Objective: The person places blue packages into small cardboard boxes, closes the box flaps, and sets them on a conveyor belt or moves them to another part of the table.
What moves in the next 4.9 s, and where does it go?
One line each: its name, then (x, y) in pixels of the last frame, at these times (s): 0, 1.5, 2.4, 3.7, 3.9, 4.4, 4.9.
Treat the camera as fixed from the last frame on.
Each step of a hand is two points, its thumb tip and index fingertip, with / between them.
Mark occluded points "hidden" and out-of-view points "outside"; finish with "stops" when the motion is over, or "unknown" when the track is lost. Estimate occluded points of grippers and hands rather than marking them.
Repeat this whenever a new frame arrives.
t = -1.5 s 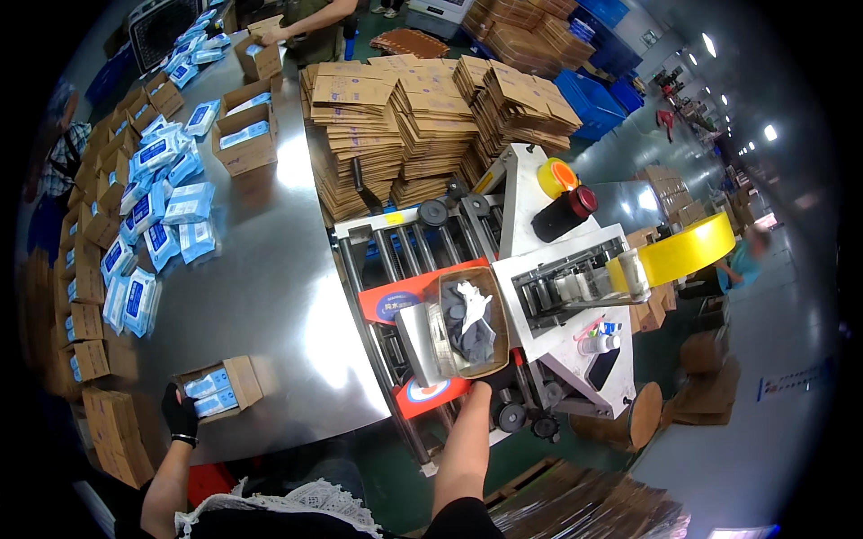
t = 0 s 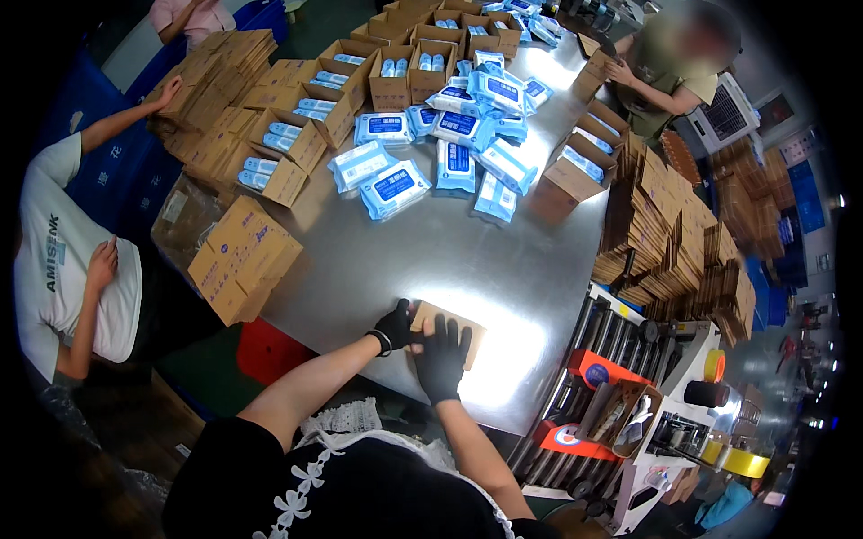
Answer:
small cardboard box of wipes: (448, 334) (524, 382) (572, 398) hidden hidden hidden hidden
small cardboard box of wipes: (270, 177) (270, 177) (270, 177) (270, 177) (270, 177) (402, 286) (463, 357)
small cardboard box of wipes: (287, 139) hidden hidden hidden (291, 123) (369, 239) (470, 340)
small cardboard box of wipes: (320, 112) (320, 112) (320, 112) (320, 112) (320, 112) (376, 201) (435, 261)
small cardboard box of wipes: (333, 82) hidden hidden (345, 86) (340, 90) (350, 168) (382, 214)
small cardboard box of wipes: (351, 59) hidden hidden (350, 53) (340, 57) (321, 136) (328, 207)
left hand: (424, 338)/(411, 309) (489, 361)/(483, 354) (528, 380)/(533, 370) (348, 73)/(353, 69) (339, 81)/(338, 84) (339, 166)/(338, 170) (390, 295)/(371, 276)
right hand: (416, 346)/(430, 322) (497, 398)/(527, 374) (492, 434)/(508, 418) (295, 142)/(301, 120) (310, 159)/(299, 129) (389, 256)/(368, 233) (491, 339)/(498, 328)

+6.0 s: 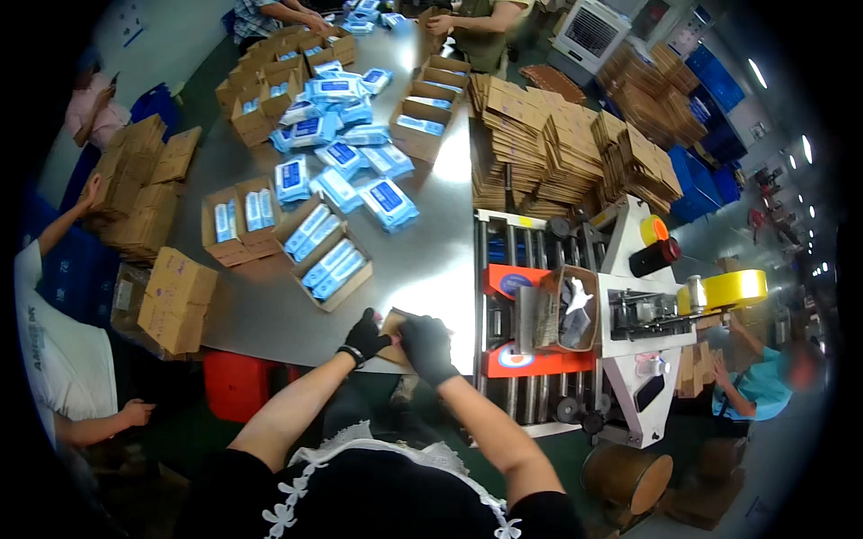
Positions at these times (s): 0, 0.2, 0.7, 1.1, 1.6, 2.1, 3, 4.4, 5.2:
small cardboard box of wipes: (402, 337) (416, 346) (497, 312) hidden hidden hidden hidden hidden hidden
small cardboard box of wipes: (333, 271) (333, 271) (344, 279) (375, 314) (376, 298) (422, 310) (449, 308) (502, 301) hidden
small cardboard box of wipes: (309, 232) (309, 232) (309, 232) (309, 232) (309, 232) (309, 232) (309, 242) (321, 251) (321, 251)
left hand: (398, 339)/(378, 319) (386, 345)/(377, 340) (341, 308)/(335, 311) (356, 348)/(335, 318) (346, 308)/(336, 290) (371, 322)/(372, 312) (295, 268)/(292, 268) (464, 319)/(466, 300) (409, 309)/(409, 280)
right hand: (405, 332)/(407, 315) (377, 362)/(391, 331) (421, 327)/(436, 298) (385, 329)/(408, 304) (388, 301)/(393, 296) (366, 320)/(381, 293) (383, 321)/(397, 288) (453, 311)/(458, 295) (454, 245)/(470, 234)

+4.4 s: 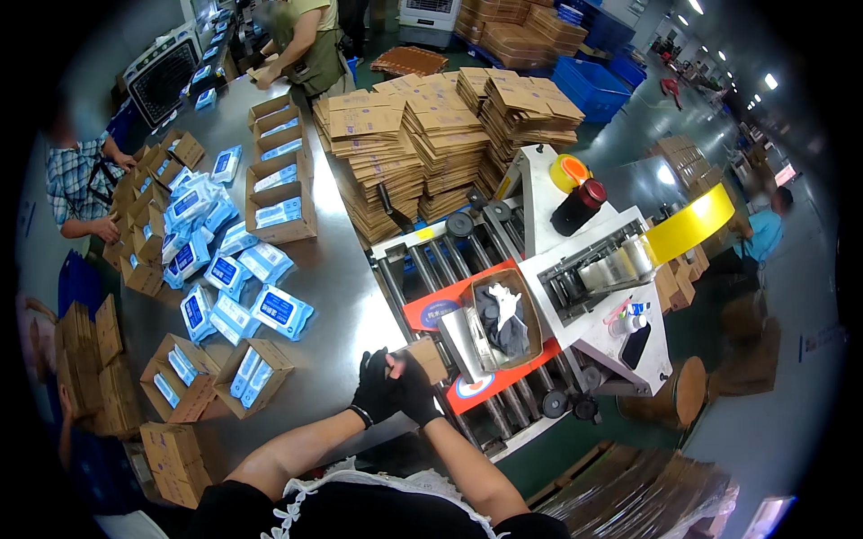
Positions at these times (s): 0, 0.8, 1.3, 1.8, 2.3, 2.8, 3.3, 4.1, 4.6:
small cardboard box of wipes: (252, 377) (252, 377) (252, 377) (252, 377) (252, 377) (252, 377) (260, 375) (305, 406) (442, 361)
black crank handle: (391, 208) (391, 208) (413, 200) (431, 190) (395, 197) (394, 205) stops
left hand: (404, 378)/(397, 358) (358, 380)/(345, 352) (357, 377)/(344, 353) (359, 376)/(346, 354) (353, 376)/(340, 352) (241, 414)/(245, 430) (251, 389)/(245, 387) (308, 416)/(292, 395) (233, 375)/(209, 368)
right hand: (391, 374)/(388, 356) (361, 307)/(373, 286) (407, 210)/(416, 215) (419, 199)/(422, 201) (385, 203)/(407, 192) (269, 361)/(287, 343) (284, 375)/(292, 377) (268, 413)/(268, 401) (412, 369)/(414, 340)

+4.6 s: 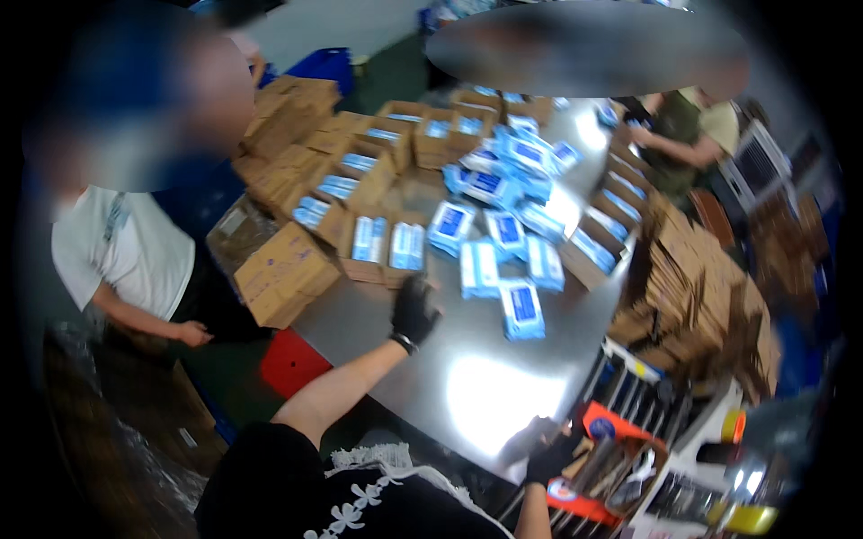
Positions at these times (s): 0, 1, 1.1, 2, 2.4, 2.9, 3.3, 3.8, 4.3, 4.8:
small cardboard box of wipes: (406, 251) (446, 372) (456, 370) (510, 425) (581, 456) hidden hidden hidden hidden hidden
small cardboard box of wipes: (365, 245) (465, 319) (466, 329) (466, 329) (462, 347) (455, 332) (503, 411) (577, 448) stops
small cardboard box of wipes: (591, 253) (591, 253) (591, 253) (591, 253) (591, 253) (591, 253) (591, 253) (547, 316) (466, 382) (464, 373)
left hand: (440, 305)/(431, 281) (448, 346)/(455, 319) (443, 341)/(420, 332) (482, 420)/(476, 400) (435, 322)/(420, 307) (443, 337)/(438, 300) (466, 422)/(486, 400) (522, 323)/(521, 313) (446, 412)/(448, 399) (442, 401)/(446, 390)
right hand: (545, 437)/(571, 424) (476, 400)/(480, 400) (487, 396)/(494, 394) (478, 419)/(500, 404) (546, 433)/(561, 425) (453, 336)/(459, 326) (465, 392)/(483, 378) (546, 423)/(561, 406) (449, 414)/(472, 401) (481, 402)/(488, 399)

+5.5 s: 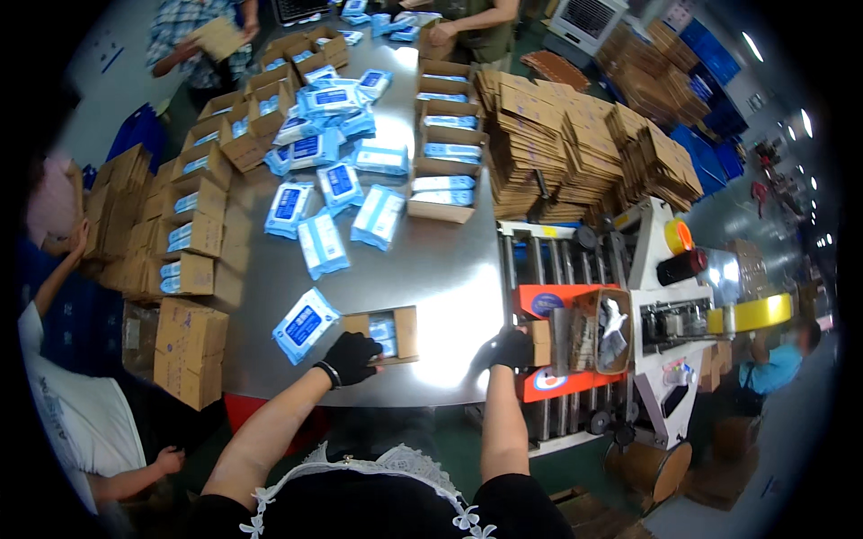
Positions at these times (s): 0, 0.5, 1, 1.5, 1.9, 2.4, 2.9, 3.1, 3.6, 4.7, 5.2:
small cardboard box of wipes: (380, 336) (388, 335) (382, 334) (383, 338) (384, 332) (382, 337) (381, 334) (384, 330) (390, 367) (523, 339) hidden
small cardboard box of wipes: (444, 194) (444, 194) (444, 194) (444, 194) (444, 194) (444, 194) (444, 194) (444, 194) (444, 194) (444, 194) (425, 280)
black crank handle: (541, 194) (541, 194) (545, 191) (576, 205) (569, 201) (578, 208) (572, 205) (568, 204) (553, 212) (553, 212) hidden
left hand: (380, 371)/(378, 359) (386, 373)/(384, 360) (373, 378)/(371, 364) (376, 377)/(375, 360) (372, 376)/(376, 362) (373, 376)/(371, 367) (367, 378)/(371, 359) (372, 375)/(372, 360) (383, 393)/(373, 388) (426, 325)/(418, 287) (401, 307)/(394, 308)
right hand: (514, 330)/(516, 339) (504, 359)/(507, 363) (542, 193)/(557, 195) (561, 224)/(569, 223) (562, 209)/(578, 204) (574, 209)/(582, 214) (562, 207)/(576, 213) (562, 197)/(584, 203) (424, 372)/(443, 358) (497, 345)/(519, 322) (451, 320)/(464, 292)

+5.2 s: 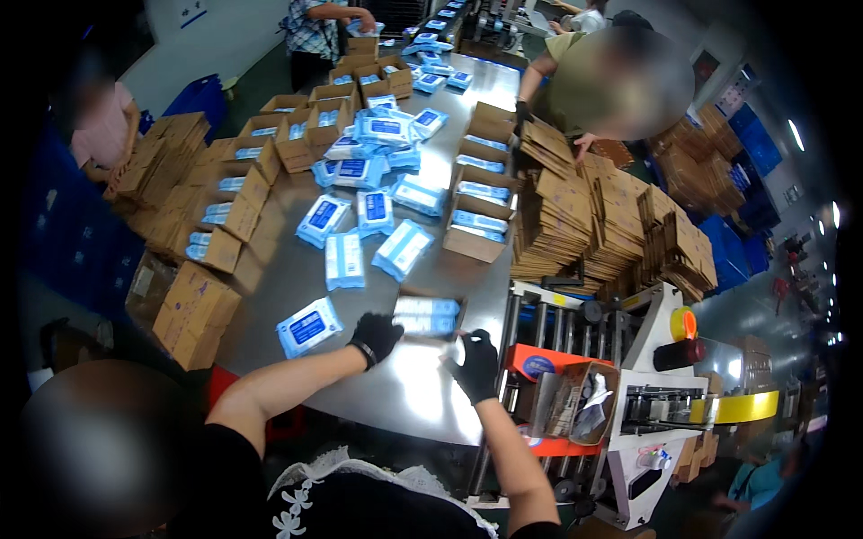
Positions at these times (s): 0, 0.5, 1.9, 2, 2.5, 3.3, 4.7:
small cardboard box of wipes: (427, 317) (375, 377) hidden hidden hidden hidden hidden
small cardboard box of wipes: (209, 248) (209, 248) (209, 248) (209, 248) (221, 259) (355, 350) (450, 403)
small cardboard box of wipes: (227, 216) (227, 216) (227, 216) (227, 216) (228, 220) (332, 304) (376, 369)
small cardboard box of wipes: (254, 155) (254, 155) (254, 155) (254, 155) (254, 155) (269, 251) (311, 301)
small cardboard box of wipes: (264, 132) (264, 132) (264, 132) (264, 132) (264, 132) (260, 213) (305, 259)
left hand: (400, 337)/(394, 336) (363, 408)/(358, 397) (272, 329)/(259, 310) (236, 288)/(225, 266) (226, 231)/(228, 222) (351, 324)/(348, 331) (434, 424)/(425, 398)
right hand: (443, 359)/(461, 336) (378, 400)/(380, 383) (342, 392)/(337, 353) (309, 365)/(295, 338) (289, 186)/(286, 163) (269, 236)/(269, 233) (458, 423)/(468, 413)

